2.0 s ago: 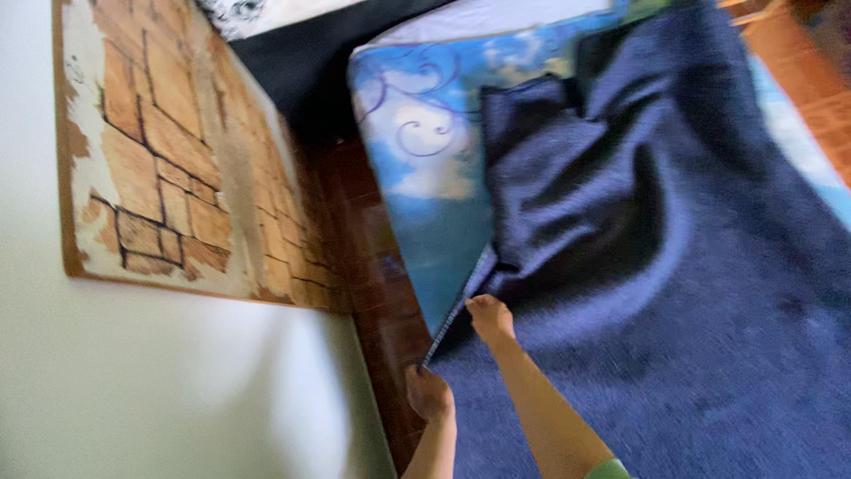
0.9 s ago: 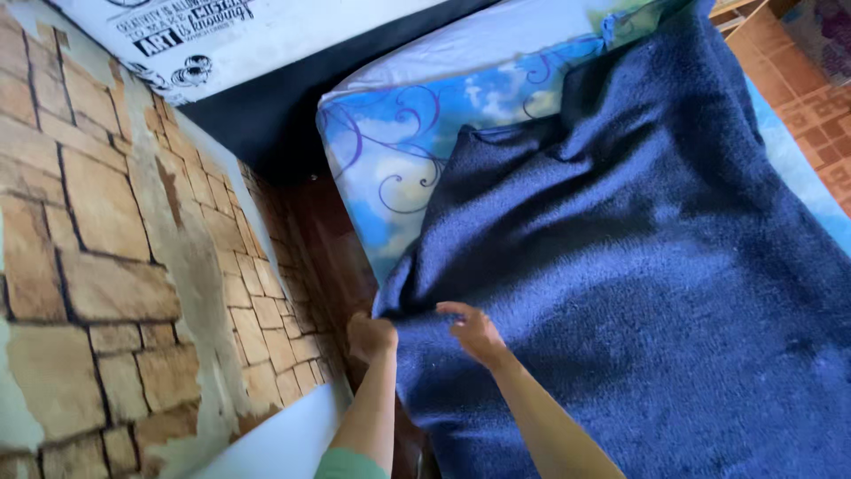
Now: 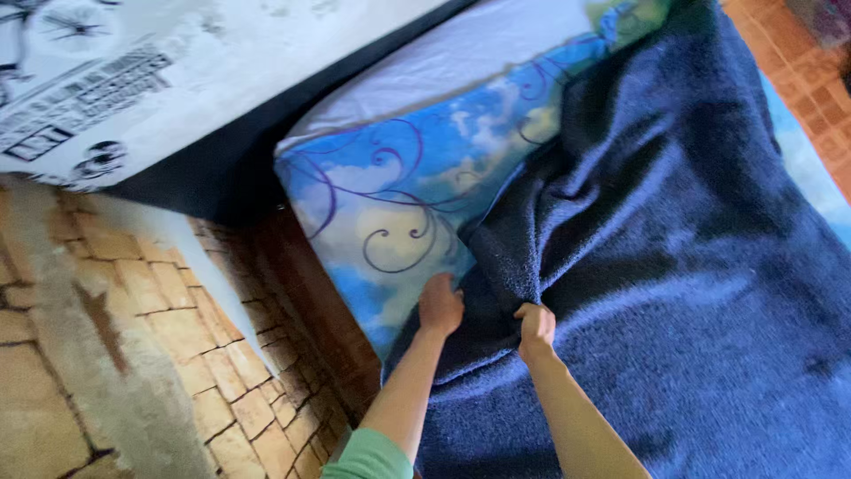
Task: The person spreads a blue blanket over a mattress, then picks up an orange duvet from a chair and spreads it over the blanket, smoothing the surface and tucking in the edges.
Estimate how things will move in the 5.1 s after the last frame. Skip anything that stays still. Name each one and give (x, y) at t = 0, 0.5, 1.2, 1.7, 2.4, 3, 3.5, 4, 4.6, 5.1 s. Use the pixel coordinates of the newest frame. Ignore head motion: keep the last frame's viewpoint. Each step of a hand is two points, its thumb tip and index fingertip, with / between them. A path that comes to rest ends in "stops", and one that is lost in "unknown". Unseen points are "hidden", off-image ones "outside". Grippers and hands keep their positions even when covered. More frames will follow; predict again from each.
dark blue fleece blanket: (678, 346) (676, 330) (637, 301) (621, 283) (562, 215) (615, 468) stops
left hand: (459, 290)/(449, 277) (483, 281)/(494, 277) (384, 214)/(394, 210) (400, 200)/(393, 196) (343, 142)/(333, 135) (364, 157)/(357, 143) (378, 170)/(375, 151) (509, 410)/(508, 357) outside outside
right hand: (519, 309)/(519, 303) (523, 279)/(513, 276) (498, 256)/(492, 258) (504, 199)/(502, 201) (467, 116)/(462, 77) (450, 150)/(450, 110) (471, 204)/(480, 152) outside/(705, 466) outside outside

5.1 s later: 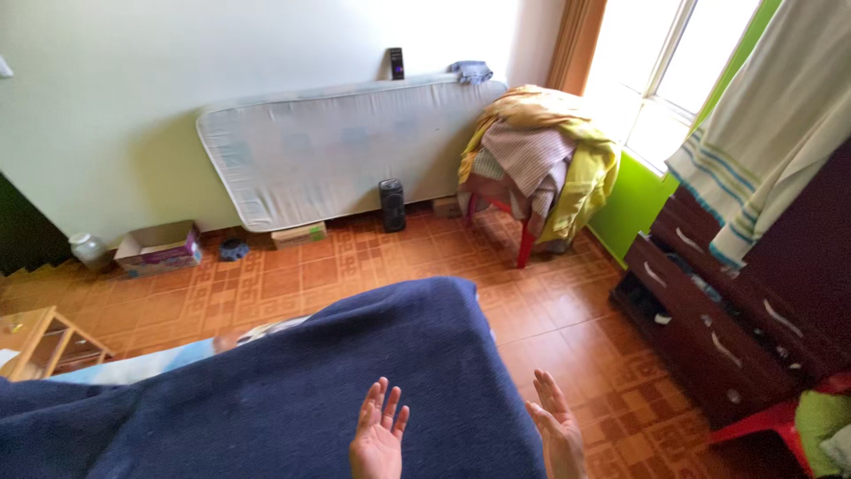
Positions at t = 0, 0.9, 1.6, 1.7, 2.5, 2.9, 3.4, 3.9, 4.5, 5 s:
dark blue fleece blanket: (266, 412) (266, 412) (266, 412) (266, 412) (266, 412) (266, 412) (225, 392) (237, 399) (211, 404) (172, 462)
left hand: (368, 402)/(378, 382) (431, 336)/(433, 320) (432, 396)/(410, 381) (427, 414)/(400, 403) outside outside outside outside outside (457, 399)/(443, 384)
right hand: (534, 405)/(543, 371) (568, 332)/(567, 306) (504, 293)/(485, 277) (483, 291)/(462, 278) (402, 344)/(380, 353) (403, 373)/(399, 381) (405, 396)/(403, 401) (428, 379)/(431, 383) (441, 355)/(438, 361) (471, 240)/(456, 252)

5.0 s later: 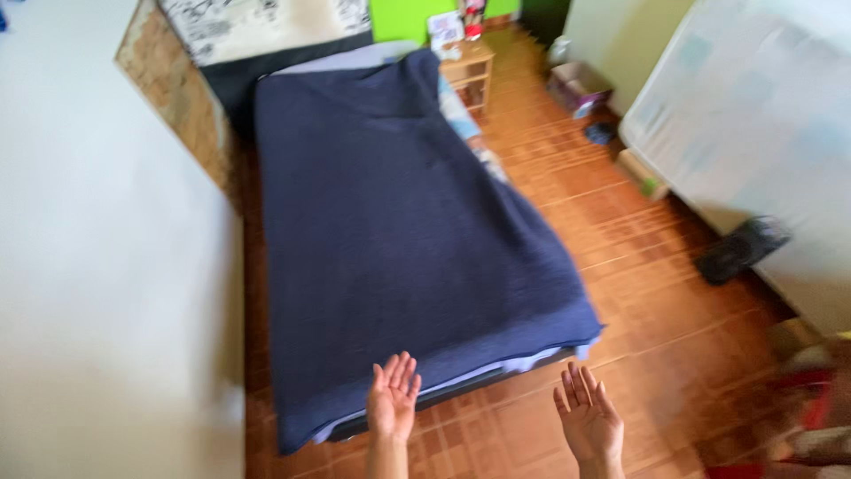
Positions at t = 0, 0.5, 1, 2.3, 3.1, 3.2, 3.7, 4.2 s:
dark blue fleece blanket: (386, 206) (386, 206) (386, 206) (386, 206) (386, 206) (386, 206) (386, 206) (346, 160)
left hand: (376, 369)/(399, 358) (505, 294)/(526, 285) (595, 212)/(614, 208) (557, 119)/(556, 115) (508, 120)/(500, 120) (503, 130)/(494, 130) (476, 159)/(468, 159) (467, 180)/(463, 180)
right hand: (600, 386)/(579, 368) (776, 356)/(740, 329) outside/(818, 245) (672, 89)/(649, 91) (538, 65)/(526, 74) (516, 76)/(506, 85) (447, 142)/(444, 149) (436, 165)/(434, 170)

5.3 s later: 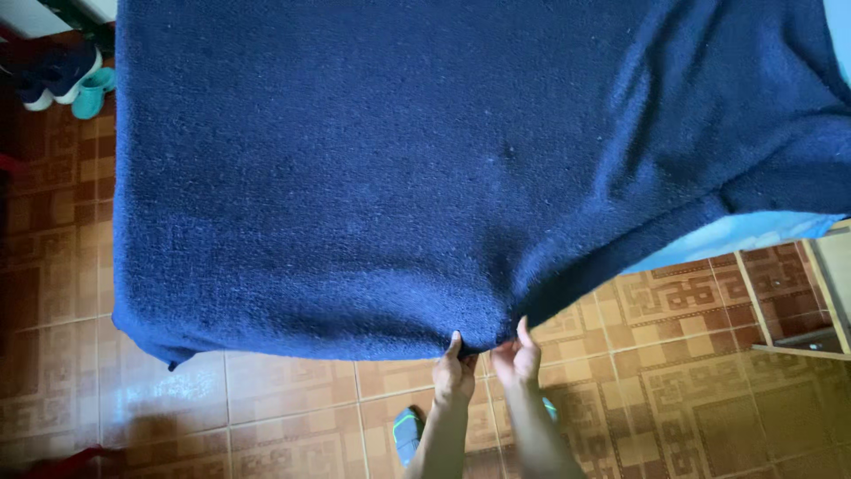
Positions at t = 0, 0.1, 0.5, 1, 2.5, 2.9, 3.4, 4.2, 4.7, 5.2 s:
dark blue fleece blanket: (465, 120) (498, 116) (547, 129) (561, 155) (659, 140) (655, 142) (159, 171) stops
left hand: (455, 333)/(459, 327) (465, 342)/(463, 335) (510, 334)/(516, 334) (558, 344)/(559, 341) (695, 325)/(689, 321) (688, 316)/(691, 319) (688, 290)/(688, 291) outside/(819, 348) outside outside
right hand: (528, 318)/(513, 307) (564, 299)/(542, 289) (665, 313)/(641, 299) (749, 301)/(718, 286) outside outside outside outside outside outside

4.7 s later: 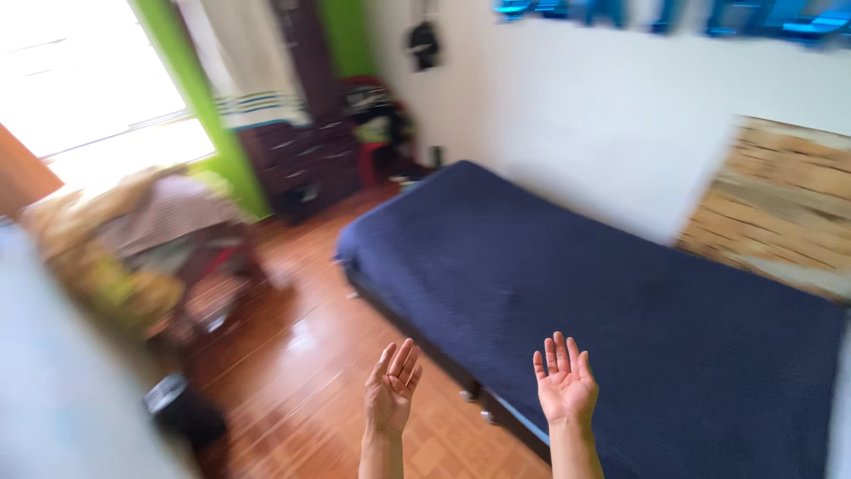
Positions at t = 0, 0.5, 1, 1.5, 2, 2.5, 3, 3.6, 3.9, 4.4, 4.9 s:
left hand: (382, 355)/(393, 343) (139, 475)/(156, 446) outside (41, 388)/(63, 369) (54, 305)/(71, 297) (37, 260)/(54, 253) (35, 206)/(50, 202) (45, 158)/(57, 156) (47, 154)/(59, 153) (46, 159)/(57, 158) (75, 201)/(90, 215)
right hand: (587, 353)/(568, 336) (370, 352)/(355, 343) (274, 374)/(258, 367) (256, 288)/(241, 284) (227, 235)/(214, 234) (193, 204)/(181, 205) (165, 167)/(154, 167) (153, 129)/(143, 130) (147, 128)/(138, 131) (135, 127)/(127, 130) (139, 168)/(147, 181)

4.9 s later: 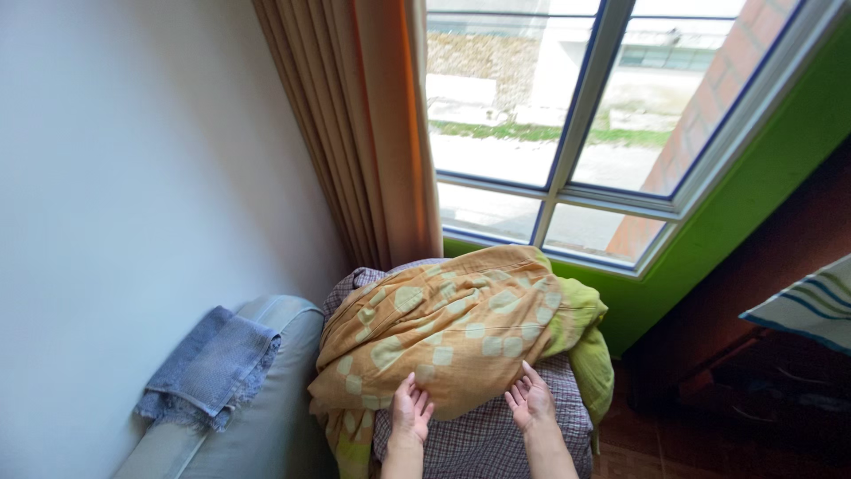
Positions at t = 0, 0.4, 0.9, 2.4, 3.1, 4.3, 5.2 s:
orange and yellow patterned duvet: (445, 330) (451, 330) (468, 335) outside hidden hidden hidden
left hand: (408, 374)/(414, 381) (403, 379)/(412, 388) (365, 375)/(385, 366) outside unknown
right hand: (527, 361)/(520, 372) (506, 355)/(509, 337) (627, 338)/(581, 301) outside unknown

